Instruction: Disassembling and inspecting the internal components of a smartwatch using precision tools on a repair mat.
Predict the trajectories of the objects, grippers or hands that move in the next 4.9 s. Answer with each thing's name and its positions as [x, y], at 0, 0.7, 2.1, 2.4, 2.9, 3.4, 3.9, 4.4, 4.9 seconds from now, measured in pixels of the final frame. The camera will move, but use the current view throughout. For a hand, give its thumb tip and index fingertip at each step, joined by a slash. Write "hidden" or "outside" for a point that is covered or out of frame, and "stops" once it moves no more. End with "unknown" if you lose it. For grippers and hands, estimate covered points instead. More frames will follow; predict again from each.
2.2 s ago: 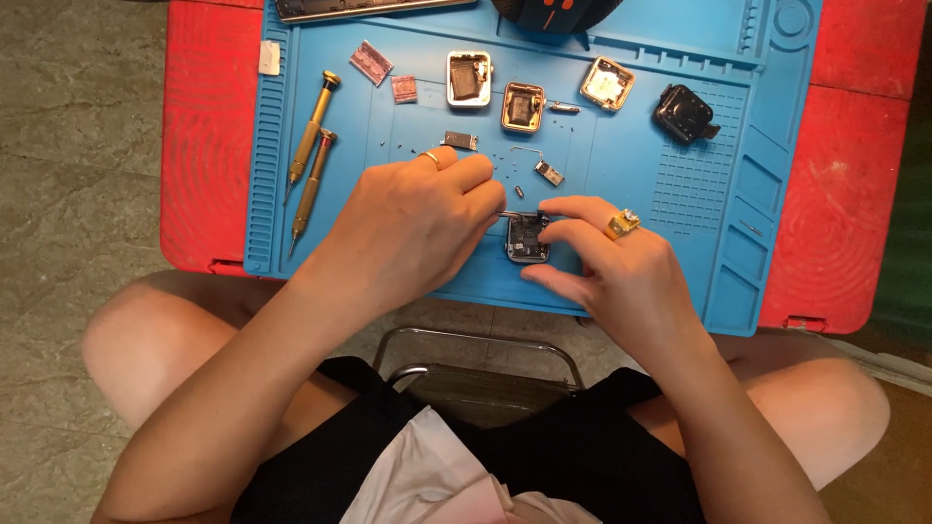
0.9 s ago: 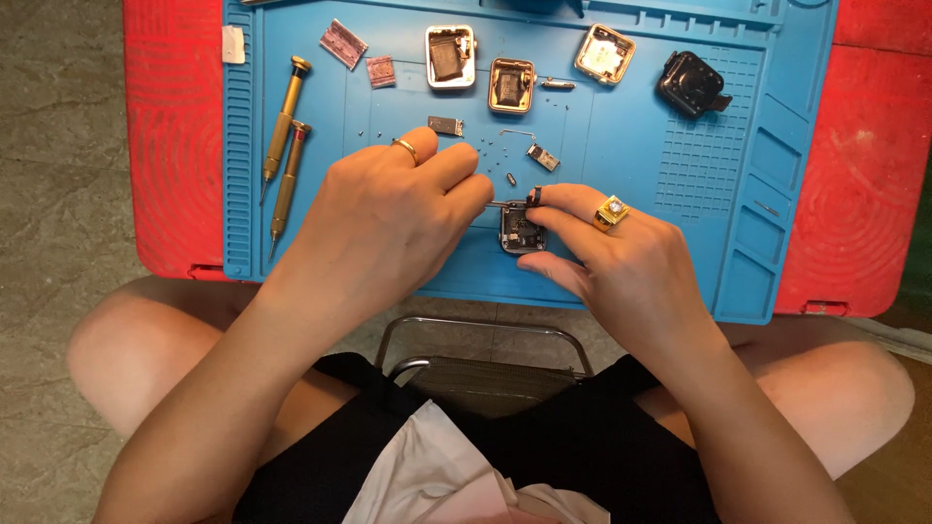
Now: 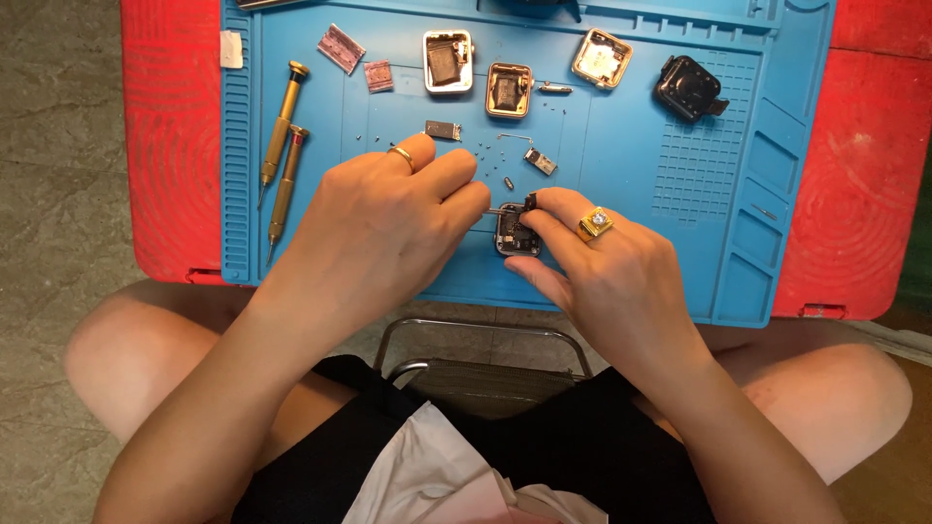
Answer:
curved silver tweezers: [492, 211] [490, 211] [493, 212] [492, 212] [489, 215] [185, 72] [170, 122] stops
gold precision screwdriver with red band: [285, 191] [285, 191] [285, 191] [285, 191] [285, 191] [285, 191] [282, 146] [295, 136] [366, 70]
left hand: [422, 182]/[429, 229] [422, 184]/[429, 229] [426, 176]/[431, 235] [422, 182]/[433, 234] [418, 183]/[431, 233] [198, 93]/[183, 92] [287, 154]/[264, 174] [295, 151]/[269, 167] [404, 86]/[352, 8]

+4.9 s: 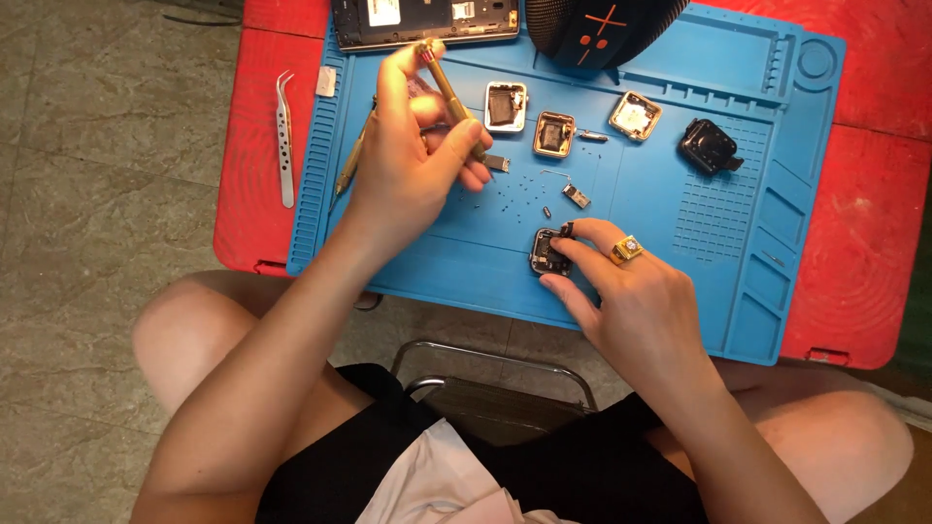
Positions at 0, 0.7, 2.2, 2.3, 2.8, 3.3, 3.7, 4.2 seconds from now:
gold precision screwdriver with red band: [456, 106] [501, 127] [546, 187] [546, 187] [546, 183] [547, 187] [543, 182] [552, 207]
left hand: [476, 123]/[443, 58] [522, 153]/[488, 62] [566, 208]/[531, 127] [565, 207]/[531, 125] [562, 206]/[532, 122] [558, 204]/[535, 125] [557, 200]/[530, 119] [550, 220]/[559, 175]
right hand: [547, 275]/[559, 245] [547, 276]/[560, 245] [555, 255]/[564, 251] [561, 253]/[560, 248] [563, 252]/[555, 244] [561, 254]/[558, 245] [543, 272]/[556, 246] [543, 273]/[560, 245]

